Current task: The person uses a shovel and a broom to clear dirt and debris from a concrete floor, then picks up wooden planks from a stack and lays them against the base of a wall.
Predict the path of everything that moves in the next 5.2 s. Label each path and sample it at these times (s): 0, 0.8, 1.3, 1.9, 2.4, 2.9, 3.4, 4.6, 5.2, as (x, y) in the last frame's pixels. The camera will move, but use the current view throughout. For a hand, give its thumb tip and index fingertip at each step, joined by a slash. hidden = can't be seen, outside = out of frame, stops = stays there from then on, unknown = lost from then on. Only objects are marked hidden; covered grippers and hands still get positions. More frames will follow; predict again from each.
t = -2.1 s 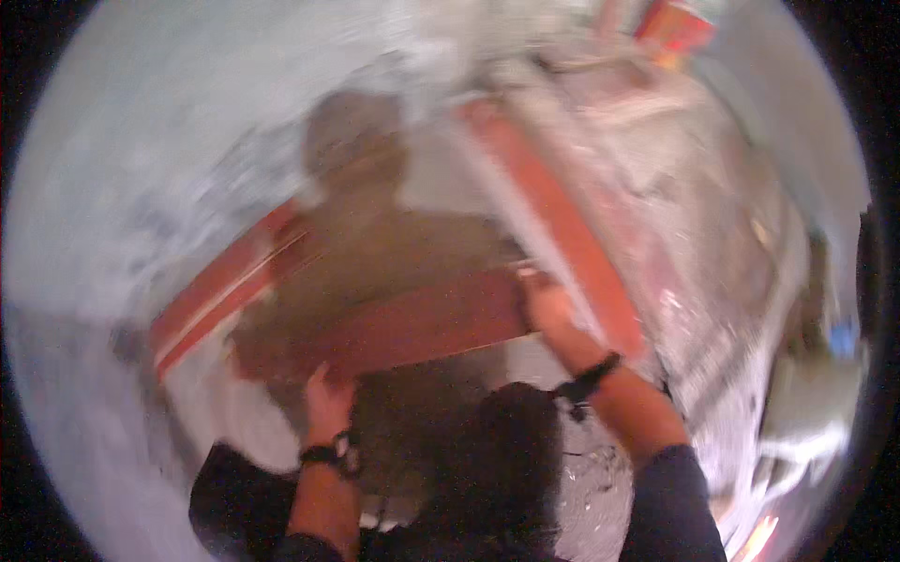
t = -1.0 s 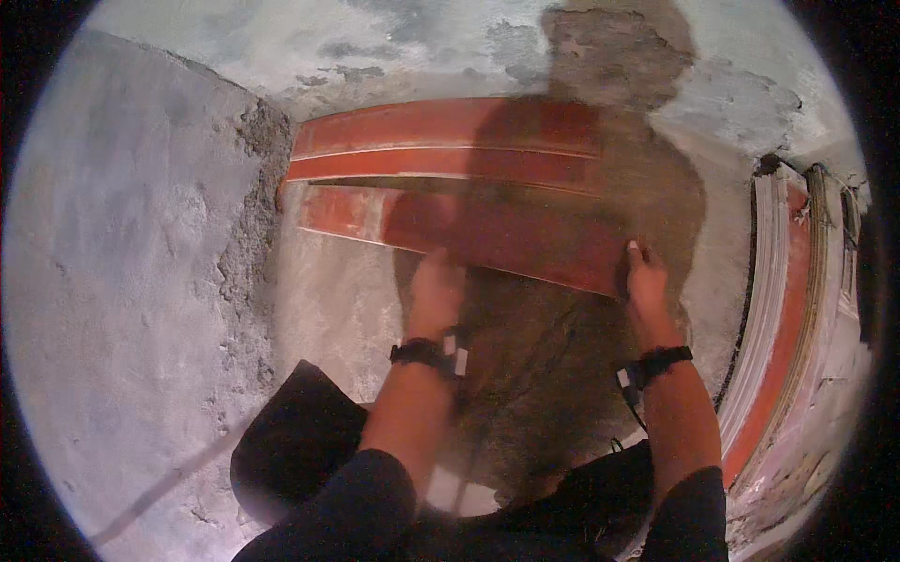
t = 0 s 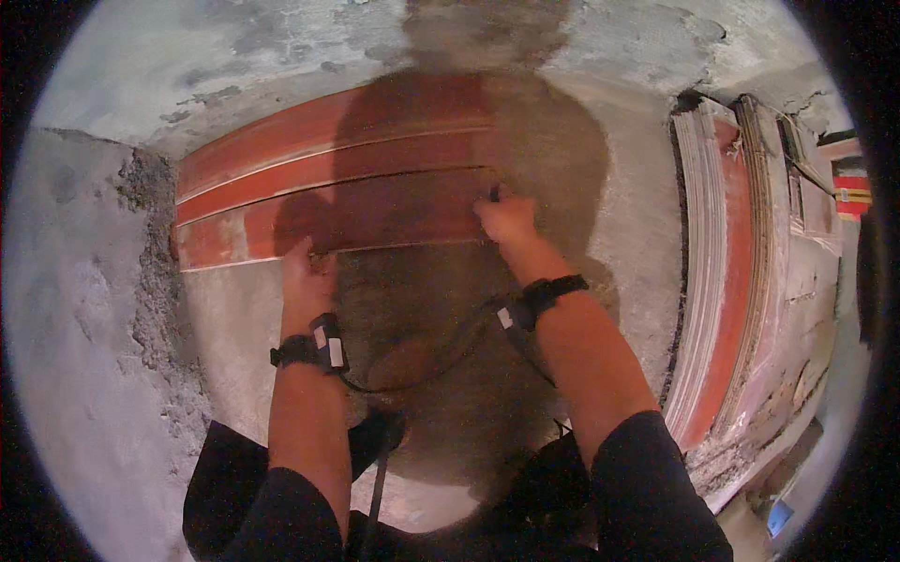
red wooden plank with a pale scuffed end: (330, 218) (329, 216) (414, 216) stops
left hand: (332, 255)/(317, 239) (317, 243)/(317, 240) (558, 262)/(542, 229) (499, 232)/(483, 200) (467, 286)/(460, 265) (442, 283)/(438, 254) (433, 282)/(428, 256) (437, 280)/(429, 255) (444, 306)/(434, 270)
right hand: (476, 208)/(493, 194) (500, 226)/(512, 221) (736, 333)/(748, 311) (690, 414)/(719, 400) (680, 450)/(694, 457) (721, 437)/(714, 430) (732, 425)/(725, 419) stops

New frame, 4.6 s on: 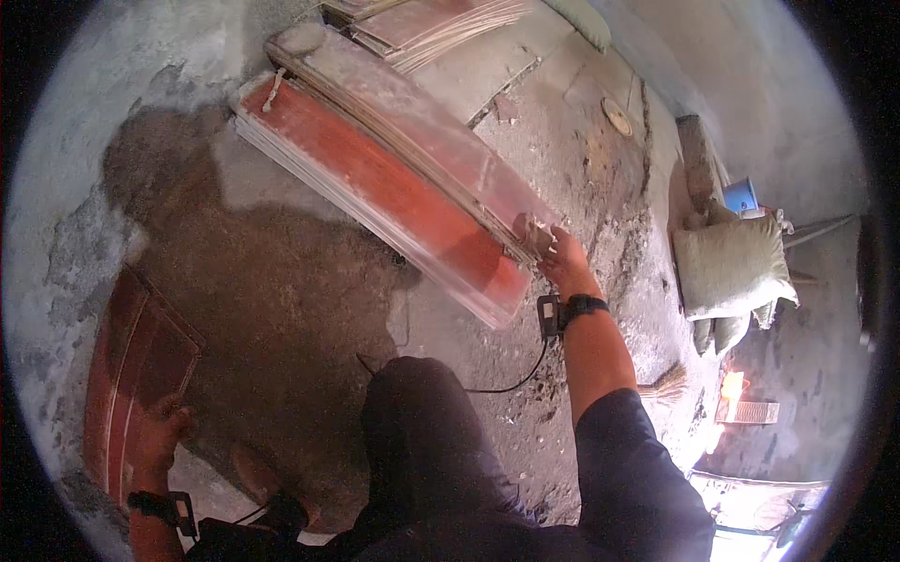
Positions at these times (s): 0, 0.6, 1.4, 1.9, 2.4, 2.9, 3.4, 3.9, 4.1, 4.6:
dusty faded red plank with a white mark: (429, 124) (429, 124) (429, 124) (429, 124) (429, 124) (405, 137) (404, 173) (385, 223) (331, 262) (198, 382)
left hand: (184, 410)/(179, 398) (186, 422)/(178, 406) (193, 424)/(175, 402) (203, 428)/(194, 413) (205, 426)/(197, 414) (204, 398)/(193, 384) (381, 216)/(379, 217) (405, 268)/(403, 262) (373, 308)/(372, 302) (235, 379)/(243, 370)
right hand: (555, 226)/(544, 231) (555, 221)/(545, 227) (509, 262)/(542, 203) (526, 252)/(544, 192) (527, 248)/(541, 192) (505, 290)/(527, 221) (509, 349)/(540, 268) (518, 396)/(543, 324) (525, 380)/(531, 309) (419, 337)/(359, 273)

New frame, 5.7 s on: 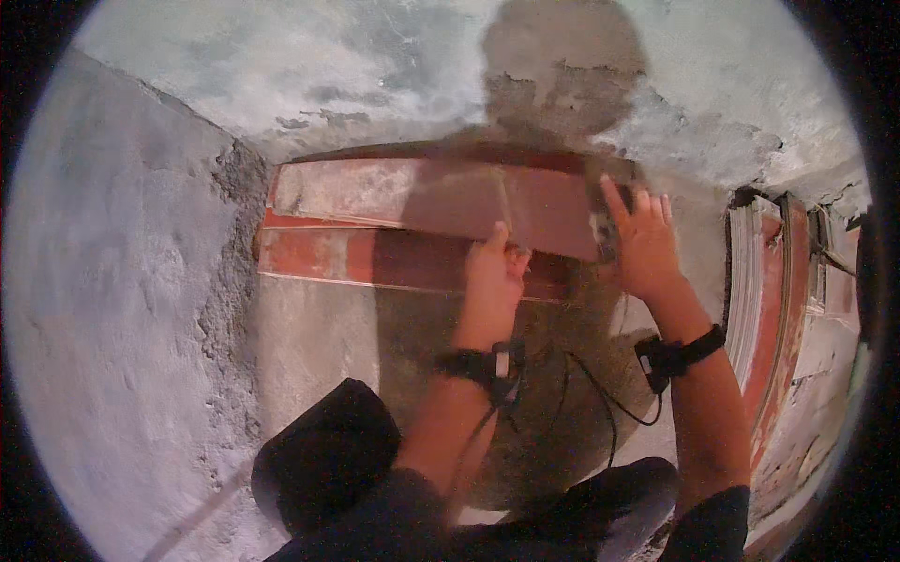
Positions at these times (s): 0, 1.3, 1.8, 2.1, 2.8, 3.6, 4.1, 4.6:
dusty faded red plank with a white mark: (443, 200) (460, 174) (433, 162) stops
red plank with peeling tan patches: (795, 302) (795, 302) (795, 302) (795, 302) (795, 302) (795, 302) (804, 395) (803, 399)
left hand: (502, 228)/(506, 231) (472, 197)/(478, 202) (536, 190)/(538, 202) (588, 196)/(577, 196) (505, 304)/(508, 285) (498, 315)/(494, 306) (487, 330)/(484, 314) (471, 338)/(472, 316)
right hand: (603, 266)/(607, 179) (653, 347)/(691, 287) (794, 390)/(827, 361) (727, 482)/(759, 475) (733, 489)/(724, 481) (725, 471)/(728, 473) (709, 483)/(749, 467) (710, 485)/(752, 468)

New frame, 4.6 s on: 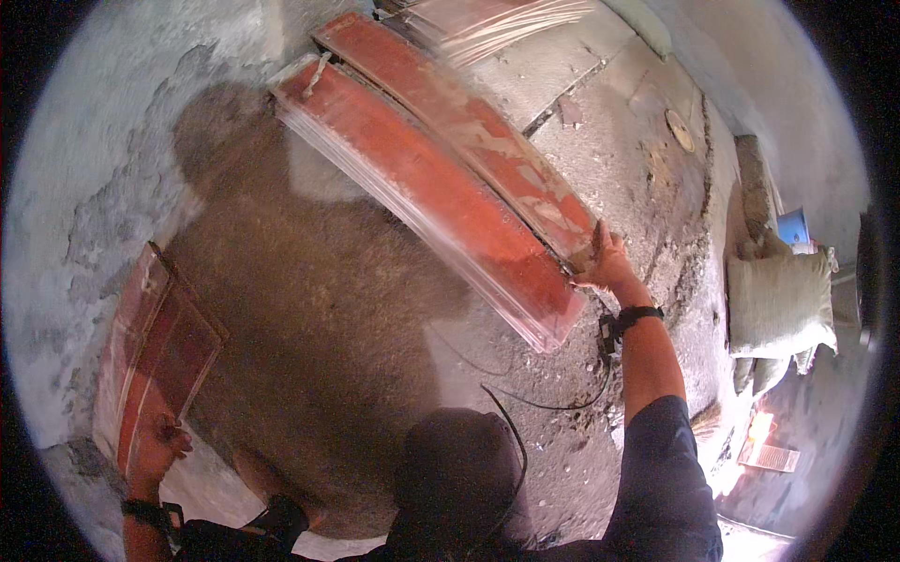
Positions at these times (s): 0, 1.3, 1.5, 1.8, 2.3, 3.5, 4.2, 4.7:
red plank with peeling tan patches: (471, 129) (468, 143) (468, 159) (471, 199) (477, 260) (199, 388) (157, 401) (158, 395)
left hand: (185, 440)/(177, 427) (190, 429)/(184, 417) (201, 408)/(191, 394) (366, 291)/(369, 294) (469, 288)/(474, 282) (219, 404)/(217, 400) (177, 416)/(175, 416) (163, 422)/(161, 417)
right hand: (574, 284)/(603, 219) (568, 302)/(601, 231) (554, 336)/(594, 261) (565, 398)/(618, 316) (575, 460)/(626, 387) (335, 319)/(253, 271) (229, 327)/(173, 299) (222, 339)/(178, 303)

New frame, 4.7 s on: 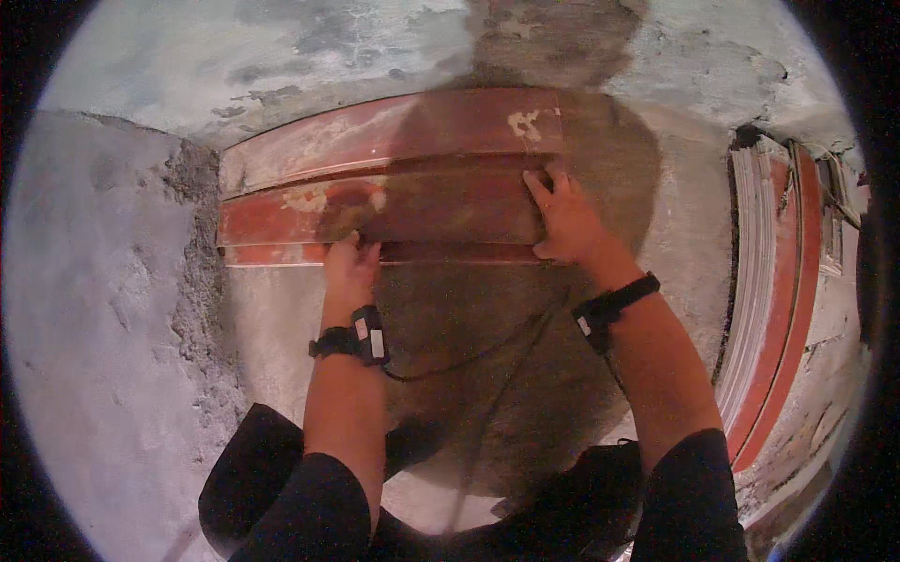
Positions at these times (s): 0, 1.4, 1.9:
red plank with peeling tan patches: (387, 209) (412, 185) (412, 185)
left hand: (354, 232)/(352, 223) (392, 132)/(377, 127) (493, 361)/(488, 325)
right hand: (543, 252)/(533, 173) (727, 335)/(752, 304) (724, 459)/(724, 465)

